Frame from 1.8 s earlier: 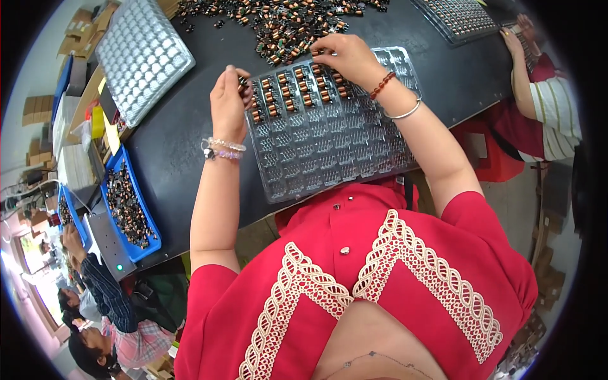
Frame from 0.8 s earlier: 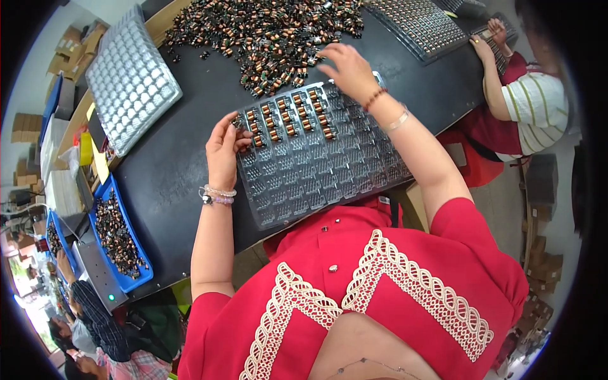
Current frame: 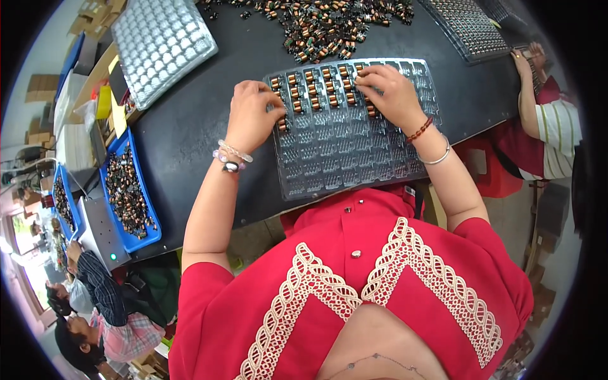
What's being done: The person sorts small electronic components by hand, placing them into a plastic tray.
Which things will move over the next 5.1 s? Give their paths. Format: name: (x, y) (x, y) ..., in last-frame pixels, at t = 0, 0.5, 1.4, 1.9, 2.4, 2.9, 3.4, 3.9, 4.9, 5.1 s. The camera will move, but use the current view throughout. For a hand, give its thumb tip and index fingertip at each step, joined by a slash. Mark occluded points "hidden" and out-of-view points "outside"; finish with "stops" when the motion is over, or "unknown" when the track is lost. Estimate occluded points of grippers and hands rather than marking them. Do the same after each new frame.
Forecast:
copper coil component: (282, 124) (291, 116) stops
copper coil component: (360, 73) (363, 107) stops
copper coil component: hidden (279, 44) (302, 61) (306, 110) (309, 120) (310, 113) stops
copper coil component: hidden hidden hidden (359, 38) (350, 79) (352, 80) (341, 114) stops
copper coil component: hidden hidden hidden hidden hidden (282, 46) (290, 60) (319, 114) stops
left hand: (279, 110)/(276, 105) (275, 48)/(273, 40) (290, 71)/(289, 68) (293, 118)/(292, 111) (292, 120)/(291, 115) (284, 53)/(277, 50) (285, 65)/(285, 57) (313, 117)/(313, 111) (313, 122)/(312, 118) (312, 130)/(313, 120)
right hand: (361, 87)/(361, 82) (362, 114)/(360, 104) (360, 69)/(364, 65) (355, 45)/(358, 38) (347, 85)/(348, 77) (350, 93)/(354, 89) (340, 121)/(336, 111) (339, 122)/(343, 118) stops

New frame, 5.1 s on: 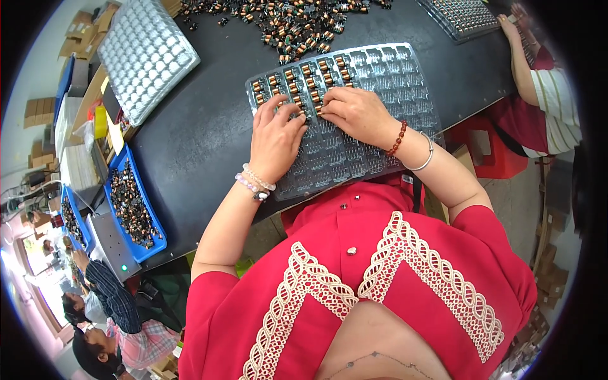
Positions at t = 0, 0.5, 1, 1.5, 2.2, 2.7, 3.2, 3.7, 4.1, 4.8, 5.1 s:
copper coil component: hidden hidden (274, 41) (281, 129) (277, 138) stops
copper coil component: hidden hidden hidden (319, 39) (310, 49) (310, 50) (329, 63) (334, 87) (334, 87) (349, 91) (356, 116)
copper coil component: hidden hidden hidden hidden hidden hidden (268, 50) (284, 104) (293, 128) stops
left hand: (301, 130)/(300, 121) (275, 67)/(260, 45) (277, 50)/(272, 36) (282, 137)/(279, 121) (265, 79)/(261, 76) (277, 126)/(269, 126) (267, 53)/(268, 44) (280, 114)/(280, 98) (292, 136)/(298, 126) (277, 56)/(268, 49) (272, 63)/(261, 53)
right hand: (327, 115)/(330, 111) (330, 24)/(320, 3) (316, 30)/(312, 21) (322, 42)/(318, 30) (315, 53)/(311, 43) (315, 53)/(309, 43) (327, 66)/(328, 57) (338, 87)/(330, 82) (339, 84)/(332, 79) (352, 98)/(348, 87) (357, 122)/(354, 110)

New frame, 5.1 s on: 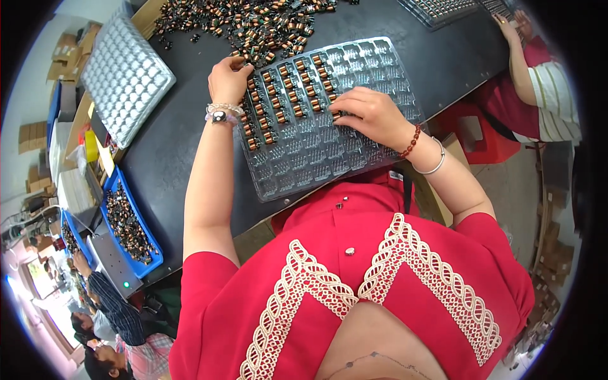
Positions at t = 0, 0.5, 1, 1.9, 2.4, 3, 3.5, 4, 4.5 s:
copper coil component: (242, 65) (246, 65) (246, 84) (283, 135) stops
copper coil component: hidden hidden (302, 34) (305, 35) (305, 31) (324, 90) (334, 116) (336, 118) (323, 119)
copper coil component: hidden hidden hidden hidden (231, 64) (312, 118) (312, 124) (315, 123) (305, 125)
left hand: (249, 68)/(237, 60) (246, 71)/(239, 66) (249, 88)/(247, 82) (252, 69)/(247, 59) (231, 70)/(233, 62) (298, 121)/(296, 113) (301, 122)/(296, 120) (301, 127)/(299, 123) (264, 59)/(253, 53)
right hand: (340, 120)/(336, 108) (345, 120)/(343, 110) (302, 36)/(305, 33) (305, 37)/(306, 37) (306, 38)/(309, 36) (321, 92)/(322, 87) (330, 120)/(327, 117) (330, 126)/(332, 118) (321, 26)/(318, 17)

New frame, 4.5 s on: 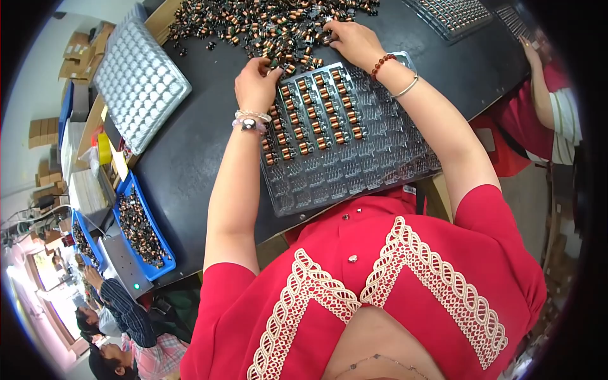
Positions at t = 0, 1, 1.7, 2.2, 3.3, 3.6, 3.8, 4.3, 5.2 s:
copper coil component: (272, 66) (273, 155) (267, 161) (275, 160) (265, 170) stops
copper coil component: (328, 37) (334, 85) (334, 101) (336, 99) (339, 142) (342, 143) (350, 142) stops
copper coil component: hidden hidden hidden hidden (270, 70) (261, 66) (251, 63) (264, 135) (285, 159)
left hand: (276, 70)/(265, 63) (274, 159)/(273, 143) (272, 157)/(271, 145) (272, 162)/(277, 152) (268, 68)/(256, 67) (263, 63)/(255, 64) (254, 59)/(254, 59) (266, 136)/(265, 131) (282, 156)/(278, 152)
right hand: (330, 38)/(327, 30) (333, 83)/(339, 82) (347, 102)/(342, 98) (343, 100)/(339, 95) (344, 144)/(341, 137) (349, 147)/(351, 141) (328, 91)/(328, 85) (299, 62)/(299, 55) (300, 58)/(303, 53)

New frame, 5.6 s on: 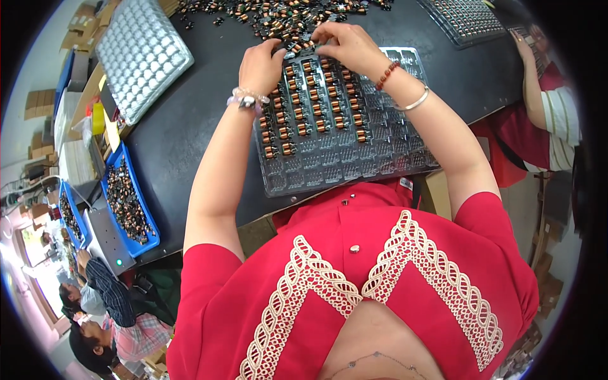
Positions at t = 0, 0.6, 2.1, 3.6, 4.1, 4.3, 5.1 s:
copper coil component: (314, 44) (334, 80) (353, 82) (338, 140) (340, 144) (342, 142) (333, 139)
copper coil component: (281, 47) (282, 51) (288, 106) (303, 146) stops
copper coil component: hidden hidden hidden (291, 79) (321, 141) stops
left hand: (286, 52)/(283, 45) (283, 53)/(283, 45) (280, 100)/(278, 93) (288, 82)/(288, 66) (310, 144)/(318, 138) (310, 148)/(320, 140) (294, 53)/(291, 26)
right hand: (321, 52)/(319, 41) (333, 83)/(336, 76) (349, 79)/(346, 67) (336, 140)/(331, 134) (339, 145)/(336, 135) (340, 140)/(334, 126) (323, 46)/(313, 17)

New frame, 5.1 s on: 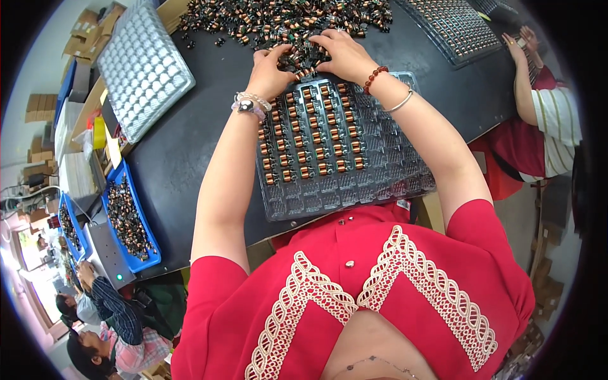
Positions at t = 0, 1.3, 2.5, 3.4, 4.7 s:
bunch of copper coil components: (302, 60) (304, 120) stops
copper coil component: hidden (277, 117) (280, 177) (261, 178) hidden
copper coil component: hidden (327, 113) (341, 123) (347, 158) (356, 158)
copper coil component: hidden hidden hidden (252, 108) (285, 170)
left hand: (293, 75)/(289, 47) (282, 128)/(277, 111) (277, 175)/(272, 171) (256, 108)/(255, 98) (281, 173)/(280, 166)
right hand: (321, 66)/(311, 37) (333, 123)/(325, 106) (350, 131)/(345, 122) (353, 163)/(350, 155) (334, 135)/(345, 131)

